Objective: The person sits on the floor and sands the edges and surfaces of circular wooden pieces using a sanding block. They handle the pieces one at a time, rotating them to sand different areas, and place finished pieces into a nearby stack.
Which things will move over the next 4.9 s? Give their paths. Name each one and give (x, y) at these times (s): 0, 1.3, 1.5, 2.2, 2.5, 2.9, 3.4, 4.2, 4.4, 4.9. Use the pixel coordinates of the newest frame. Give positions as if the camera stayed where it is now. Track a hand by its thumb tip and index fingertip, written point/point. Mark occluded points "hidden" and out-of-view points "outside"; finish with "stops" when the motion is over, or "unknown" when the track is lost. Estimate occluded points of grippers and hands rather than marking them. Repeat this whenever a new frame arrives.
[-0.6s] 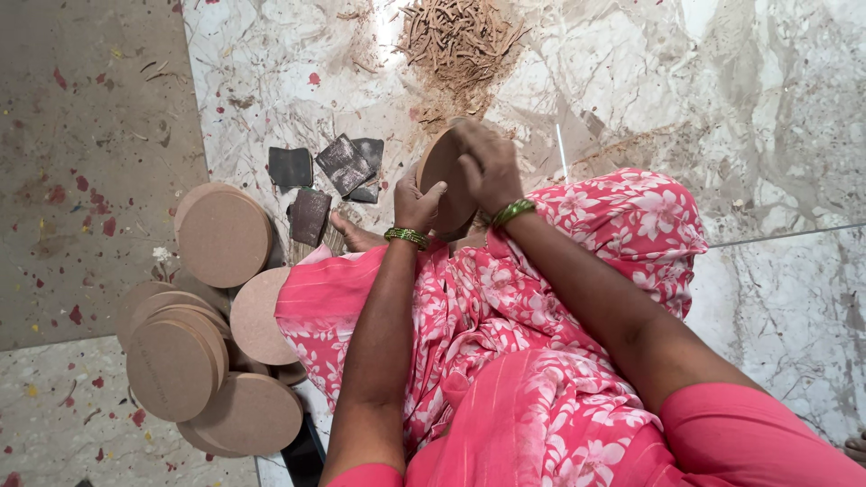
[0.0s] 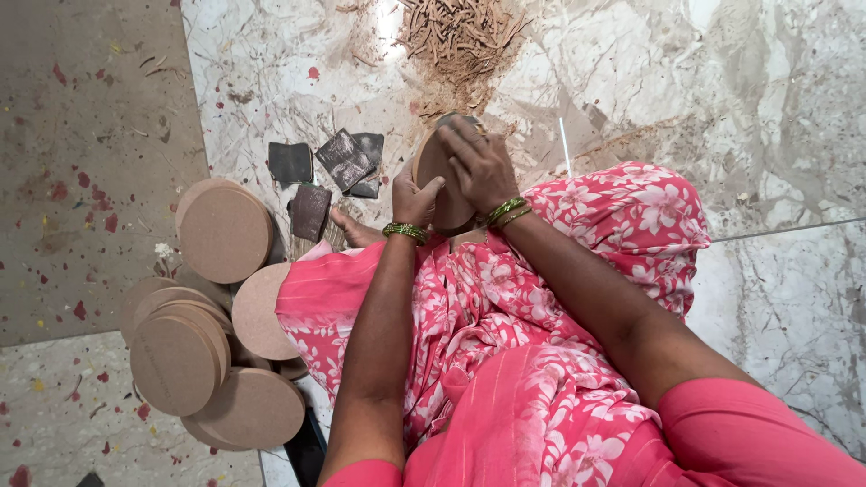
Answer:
round brown wooden disc: (444, 179) (434, 149) (435, 141) (450, 141) (439, 146) (418, 164) (443, 160) (462, 184) (476, 168) (476, 177)
dark sandpaper piece: (457, 124) (464, 111) (431, 153) (497, 146) (468, 164) (431, 187) (431, 155) (498, 124) (511, 119) (493, 131)
left hand: (440, 179)/(431, 155) (405, 157)/(408, 141) (401, 155)/(404, 139) (373, 150)/(343, 134) (383, 151)/(354, 135) (398, 156)/(397, 144) (403, 155)/(419, 143) (469, 191)/(462, 172) stops
right hand: (453, 161)/(443, 132) (454, 156)/(448, 127) (441, 179)/(428, 157) (468, 148)/(477, 131) (461, 165)/(463, 148) (429, 217)/(421, 173) (445, 175)/(436, 141) (461, 159)/(476, 159) (514, 94)/(501, 127) (502, 105)/(493, 140)

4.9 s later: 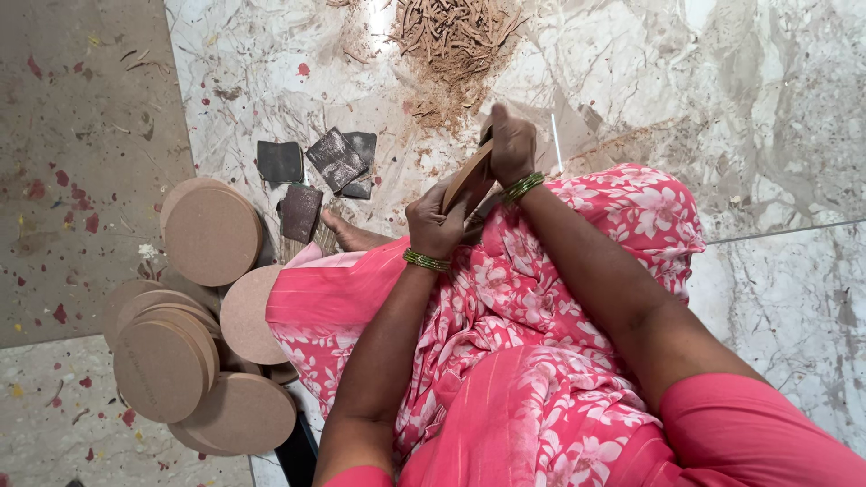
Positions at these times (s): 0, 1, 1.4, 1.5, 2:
round brown wooden disc: (470, 179) (458, 173) (445, 170) (447, 172) (454, 172)
dark sandpaper piece: (487, 131) (483, 133) (467, 136) (461, 143) (479, 136)
left hand: (466, 194)/(460, 173) (445, 191)/(446, 166) (432, 197)/(433, 166) (435, 199)/(437, 165) (443, 198)/(444, 166)
right hand: (495, 106)/(487, 141) (490, 136)/(482, 125) (476, 146)/(467, 128) (474, 155)/(465, 132) (487, 143)/(480, 129)

